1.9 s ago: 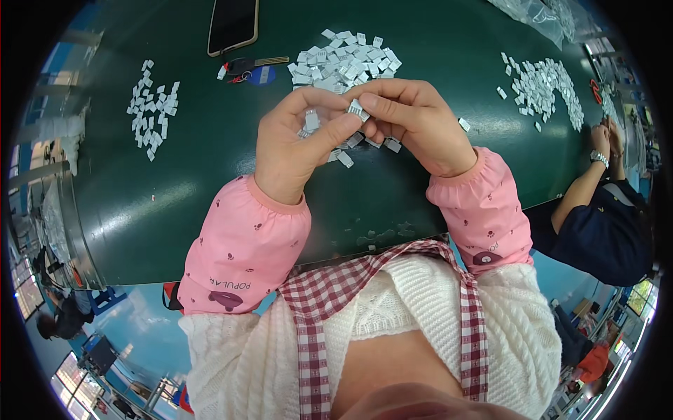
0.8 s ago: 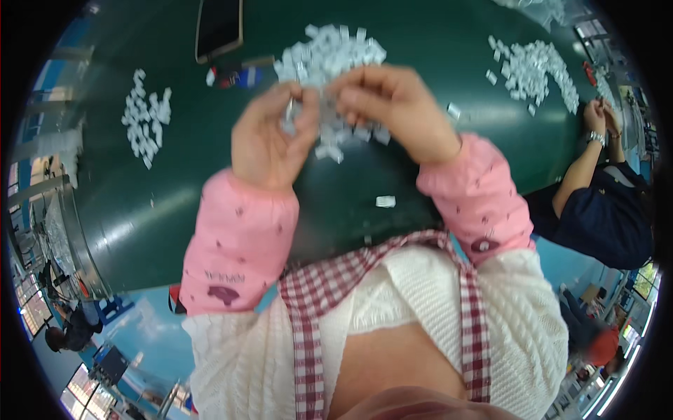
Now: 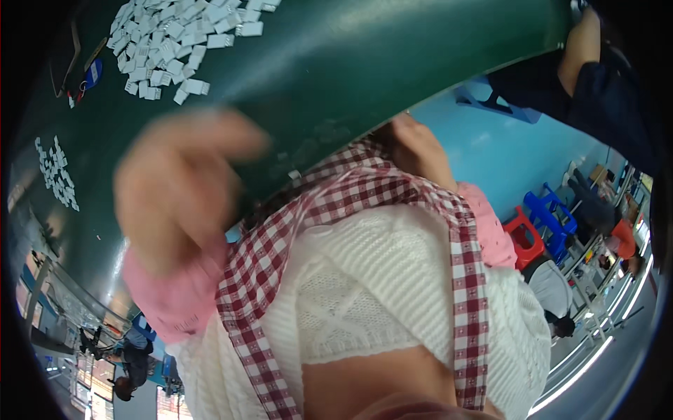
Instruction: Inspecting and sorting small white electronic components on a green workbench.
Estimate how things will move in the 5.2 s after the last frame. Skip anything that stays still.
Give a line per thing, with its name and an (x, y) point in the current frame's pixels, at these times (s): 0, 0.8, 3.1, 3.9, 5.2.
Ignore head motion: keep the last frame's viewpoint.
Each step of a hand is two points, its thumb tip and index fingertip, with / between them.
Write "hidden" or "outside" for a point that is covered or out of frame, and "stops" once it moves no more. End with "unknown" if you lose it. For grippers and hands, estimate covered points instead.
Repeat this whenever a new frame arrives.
left hand: (184, 165)/(214, 144) (382, 70)/(396, 76) outside (205, 44)/(221, 6) (250, 154)/(274, 126)
right hand: (404, 118)/(380, 106) (379, 102)/(379, 93) (459, 128)/(456, 121) (371, 45)/(368, 18) (397, 5)/(397, 4)

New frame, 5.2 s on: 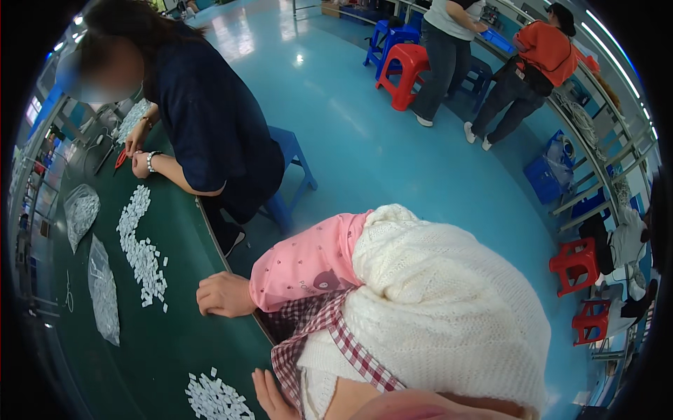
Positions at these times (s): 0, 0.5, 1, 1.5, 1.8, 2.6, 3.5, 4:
left hand: (285, 385)/(266, 373) (308, 370)/(267, 359) (304, 382)/(263, 377) (290, 380)/(255, 375) (285, 406)/outside outside outside outside
right hand: (211, 313)/(210, 313) (191, 334)/(174, 320) (193, 366)/(178, 362) (140, 275)/(134, 276) (150, 341)/(144, 343) outside outside outside

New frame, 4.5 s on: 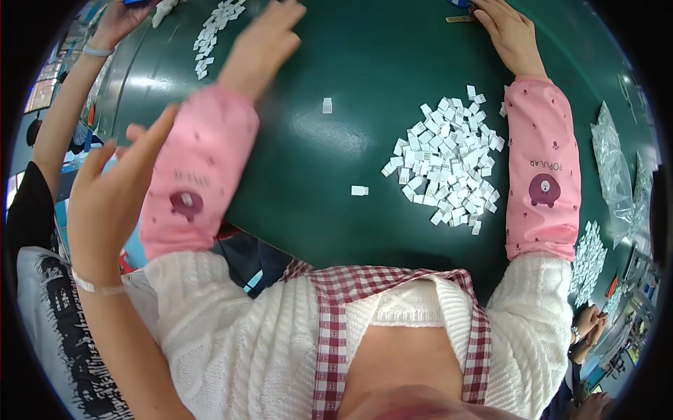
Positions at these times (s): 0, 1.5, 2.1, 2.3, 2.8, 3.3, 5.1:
left hand: (316, 64)/(322, 36) (337, 165)/(384, 136) (384, 58)/(446, 60) (425, 73)/(427, 30) (462, 50)/(445, 7) (452, 48)/(464, 7) (254, 41)/(296, 24)
right hand: (451, 31)/(443, 12) (527, 80)/(494, 58) (547, 73)/(506, 38) (540, 67)/(496, 35) (533, 65)/(487, 38) (529, 64)/(474, 35) (620, 215)/(619, 188)

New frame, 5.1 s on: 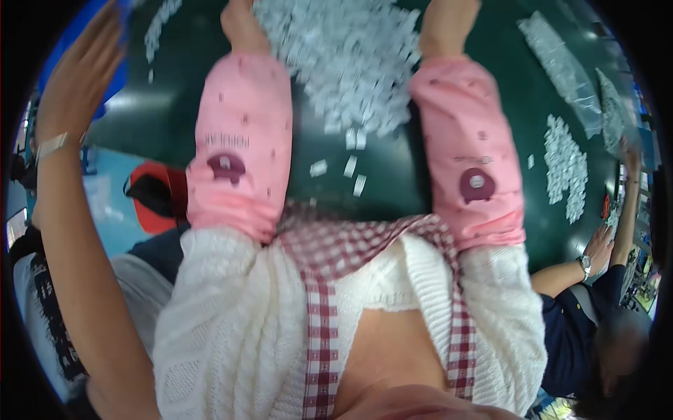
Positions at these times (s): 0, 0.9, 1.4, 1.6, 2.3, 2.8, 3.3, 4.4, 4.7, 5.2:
left hand: outside outside (191, 26)/(200, 20) (196, 29)/(203, 21) (213, 22)/(223, 18) (197, 18)/(206, 11) (183, 48)/(190, 40) (181, 49)/(186, 40) (179, 49)/(185, 40) (159, 70)/(161, 56)
right hand: (548, 44)/(528, 17) (276, 82)/(248, 74) (235, 115)/(206, 114) (230, 124)/(203, 121) (219, 114)/(211, 108) (199, 134)/(196, 128) (213, 127)/(210, 124) (220, 138)/(214, 134) (224, 143)/(216, 139) (191, 188)/(183, 182)

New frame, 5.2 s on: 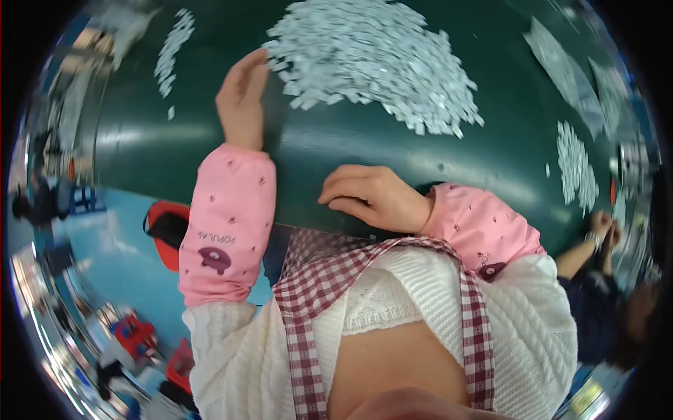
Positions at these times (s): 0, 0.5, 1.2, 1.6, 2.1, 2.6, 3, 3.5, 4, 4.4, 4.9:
small white component: hidden hidden hidden hidden (400, 107) (391, 112) (372, 108) (368, 109) (364, 110) hidden hidden
left hand: (268, 72)/(266, 58) (285, 95)/(289, 82) (304, 68)/(304, 50) (321, 86)/(327, 64) (392, 115)/(400, 102) (380, 119)/(387, 104) (361, 115)/(369, 91) (349, 110)/(355, 102) (351, 111)/(357, 106) (357, 116)/(362, 110) (348, 90)/(352, 79)
right hand: (340, 206)/(329, 200) (439, 138)/(438, 124) (360, 95)/(348, 83) (406, 93)/(400, 80) (412, 107)/(411, 91) (400, 110)/(398, 97) (387, 105)/(383, 96) (372, 113)/(371, 107) (379, 120)/(373, 110) (379, 120)/(373, 112) (415, 105)/(414, 91)

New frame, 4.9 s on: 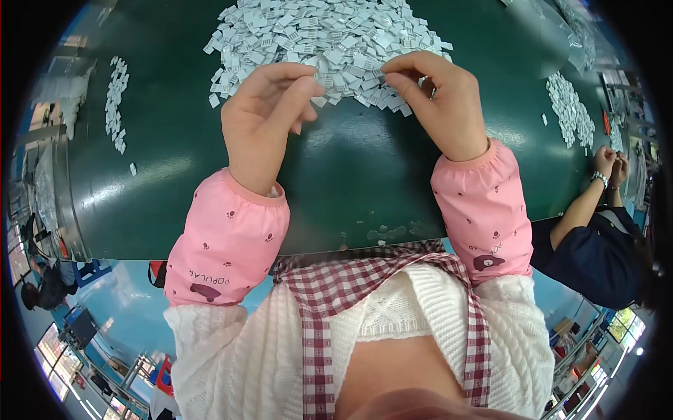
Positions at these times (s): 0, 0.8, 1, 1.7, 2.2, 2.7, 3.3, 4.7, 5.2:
small white component: hidden hidden hidden hidden (347, 92) (354, 98) (367, 108) (298, 95) (314, 111)
left hand: (309, 89)/(310, 73) (327, 94)/(331, 80) (328, 96)/(332, 82) (325, 95)/(331, 85) (324, 95)/(337, 84) (340, 108)/(348, 95) (361, 128)/(357, 106) (294, 78)/(312, 64) (352, 115)/(359, 98)
right hand: (396, 83)/(390, 67) (379, 99)/(367, 83) (375, 100)/(363, 86) (377, 97)/(370, 89) (362, 101)/(360, 92) (371, 94)/(365, 100) (371, 92)/(367, 108) (362, 106)/(362, 97) (372, 92)/(369, 107)

